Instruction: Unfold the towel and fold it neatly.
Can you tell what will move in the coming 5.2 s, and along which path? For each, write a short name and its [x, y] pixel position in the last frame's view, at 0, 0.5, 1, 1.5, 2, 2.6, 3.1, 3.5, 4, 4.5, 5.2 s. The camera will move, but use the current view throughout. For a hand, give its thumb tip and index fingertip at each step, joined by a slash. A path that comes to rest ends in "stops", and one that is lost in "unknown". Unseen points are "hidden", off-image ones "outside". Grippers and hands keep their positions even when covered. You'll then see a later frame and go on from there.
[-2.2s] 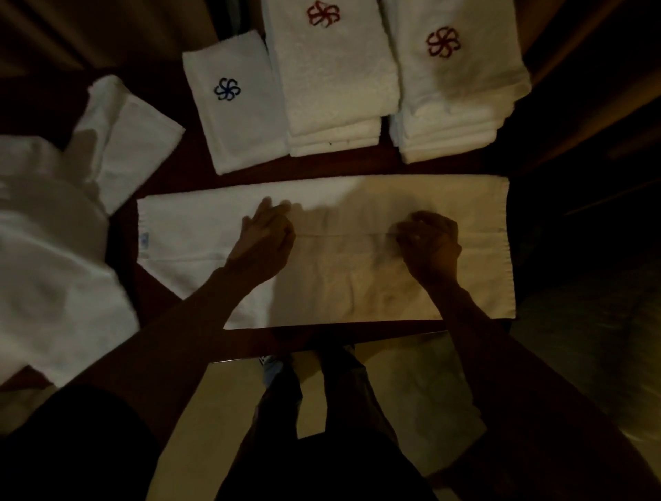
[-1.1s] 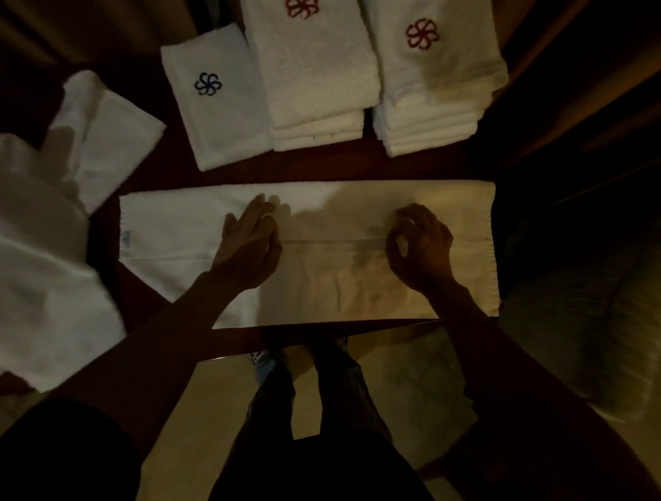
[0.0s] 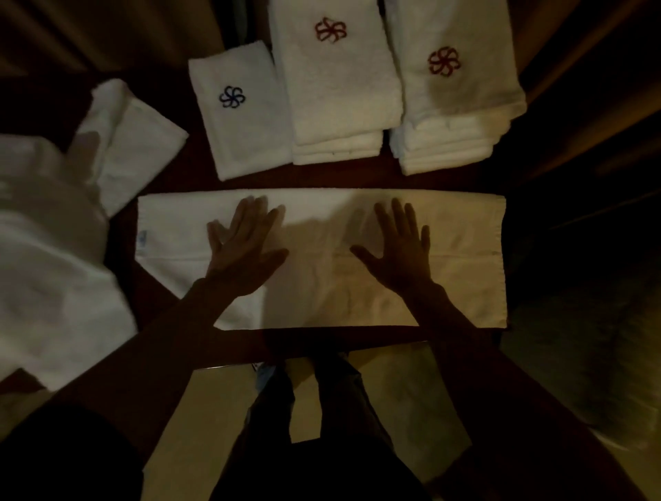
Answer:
white hand towel with red flower and blue label: [325, 257] [329, 263] [315, 265] [305, 267] [297, 268] [296, 269] [295, 272] [285, 263] [295, 240] [309, 223] [312, 225]
left hand: [285, 249]/[276, 205] [167, 273]/[137, 243] [159, 278]/[137, 239] [158, 278]/[142, 245] [128, 266]/[127, 249] [132, 289]/[134, 258] [119, 307]/[134, 289] [117, 260]/[120, 256] [128, 219]/[129, 220] [140, 201]/[138, 196] [158, 206]/[142, 186]
right hand: [353, 244]/[382, 201] [223, 287]/[236, 240] [198, 308]/[207, 261] [189, 314]/[202, 259] [182, 308]/[204, 254] [183, 323]/[194, 272] [209, 306]/[217, 294] [193, 258]/[201, 255] [201, 212]/[215, 216] [218, 194]/[225, 193] [211, 204]/[229, 180]

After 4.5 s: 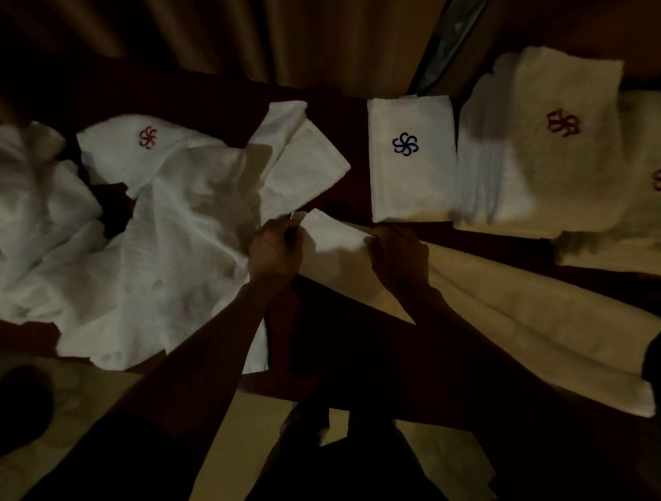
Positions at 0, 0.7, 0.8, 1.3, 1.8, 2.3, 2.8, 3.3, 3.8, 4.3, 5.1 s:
white hand towel with red flower and blue label: [465, 297] [469, 301] [471, 301] [458, 299] [462, 303] [462, 301] [480, 305] [469, 295] [459, 293] [466, 295] [449, 289]
left hand: [300, 227]/[293, 219] [317, 237]/[305, 213] [326, 241]/[315, 213] [409, 271]/[401, 238] [543, 336]/[546, 317] [537, 329]/[536, 318] [551, 304]/[547, 301] [538, 288]/[528, 284] [527, 296]/[516, 277] [427, 278]/[430, 260] [376, 247]/[367, 235]
right hand: [371, 238]/[375, 237] [361, 246]/[382, 226] [362, 248]/[384, 225] [444, 282]/[473, 263] [594, 363]/[621, 351] [626, 376]/[647, 362] outside [648, 321]/[649, 318] [624, 323]/outside [526, 306]/[530, 288] [511, 282]/[508, 274]

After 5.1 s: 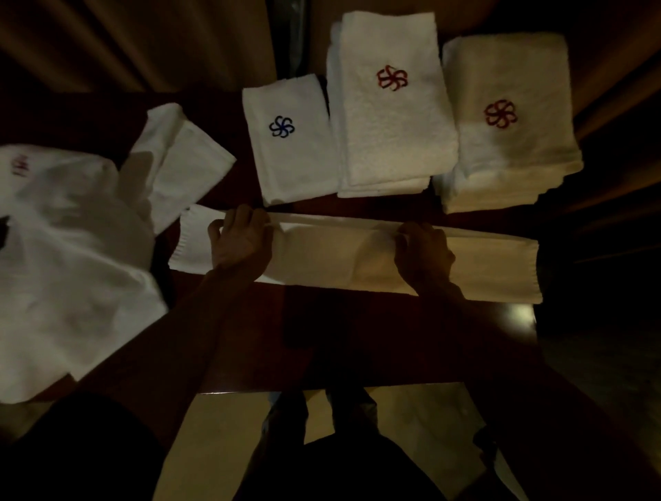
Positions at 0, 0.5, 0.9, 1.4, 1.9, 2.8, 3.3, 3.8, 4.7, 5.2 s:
white hand towel with red flower and blue label: [346, 255] [348, 253] [339, 254] [349, 267] [343, 269] [320, 282] [325, 296] [377, 268] [370, 261] [365, 262]
left hand: [267, 229]/[259, 219] [266, 236]/[251, 208] [230, 253]/[206, 222] [198, 260]/[175, 229] [196, 263]/[185, 250] [163, 220]/[153, 218] [219, 210]/[207, 205] [337, 241]/[330, 235] [340, 280]/[327, 239] [427, 268]/[425, 239]
right hand: [401, 237]/[400, 230] [388, 241]/[405, 222] [324, 263]/[344, 228] [263, 279]/[278, 242] [205, 315]/[214, 289] [172, 272]/[184, 271] [195, 274]/[220, 272] [335, 283]/[346, 290] [350, 286]/[373, 272] [450, 280]/[470, 276]

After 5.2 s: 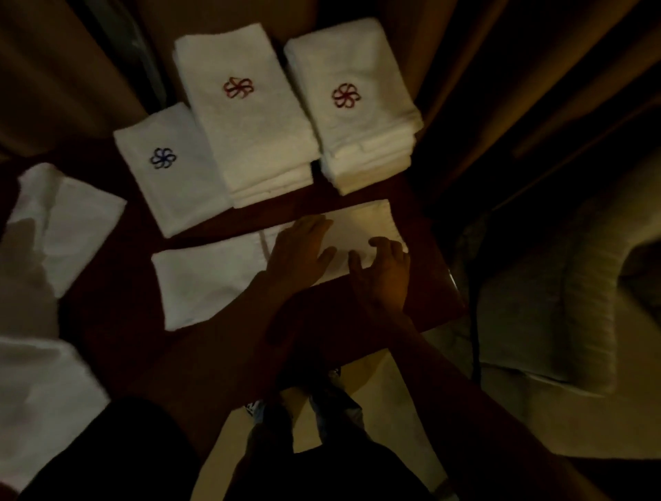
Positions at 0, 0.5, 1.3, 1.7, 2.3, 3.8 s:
white hand towel with red flower and blue label: [274, 260] [282, 254] [278, 270] [199, 283] [186, 282] [203, 301]
left hand: [332, 248]/[325, 223] [373, 221]/[378, 194] [309, 216]/[307, 213] [191, 243]/[196, 226] [122, 288]/[137, 275] [187, 315]/[163, 295]
right hand: [352, 252]/[371, 244] [395, 247]/[405, 257] [333, 253]/[343, 247] [204, 284]/[209, 277] [136, 330]/[140, 321] [212, 324]/[240, 314]

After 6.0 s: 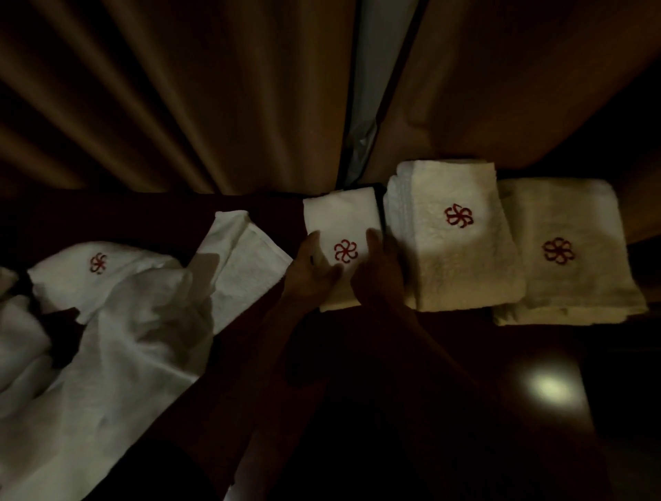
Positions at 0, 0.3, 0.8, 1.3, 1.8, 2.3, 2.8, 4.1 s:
white hand towel with red flower and blue label: [344, 241] [344, 243] [329, 243] [331, 243] [330, 244] stops
white hand towel with red flower and white tag: [155, 346] [155, 346] [155, 346] [155, 346] [155, 346] [187, 357] [179, 366] [291, 344]
left hand: [342, 263]/[314, 232] [340, 267]/[305, 252] [315, 264]/[283, 243] [319, 261]/[297, 240] [319, 264]/[297, 237] [184, 314]/[158, 278] [135, 391]/[105, 357] [300, 428]/[303, 375]
right hand: [356, 261]/[376, 229] [359, 268]/[375, 236] [331, 267]/[358, 236] [326, 269]/[359, 237] [330, 269]/[351, 246] [198, 328]/[207, 294] [182, 396]/[180, 392] [324, 452]/[343, 415]

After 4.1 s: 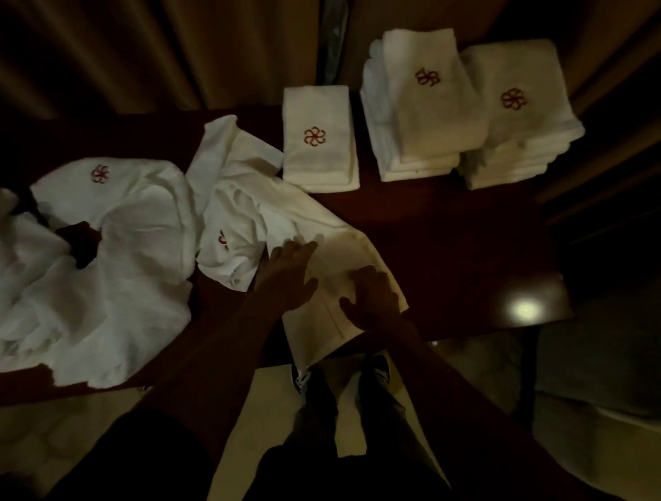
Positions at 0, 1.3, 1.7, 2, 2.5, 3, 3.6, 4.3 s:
white hand towel with red flower and white tag: [294, 238] [387, 244] [384, 244] [390, 237] [393, 244] [395, 263] [383, 256] [385, 263]
left hand: [315, 285]/[310, 244] [413, 260]/[408, 261] [342, 275]/[334, 243] [334, 268]/[326, 232] [308, 253]/[298, 237] [301, 261]/[293, 253] [308, 256]/[301, 238] [306, 271]/[303, 257]
right hand: [339, 299]/[350, 273] [484, 241]/[494, 232] [424, 291]/[443, 262] [452, 289]/[452, 251] [441, 286]/[454, 268] [420, 273]/[434, 272] [395, 270]/[395, 248] [424, 265]/[420, 257]

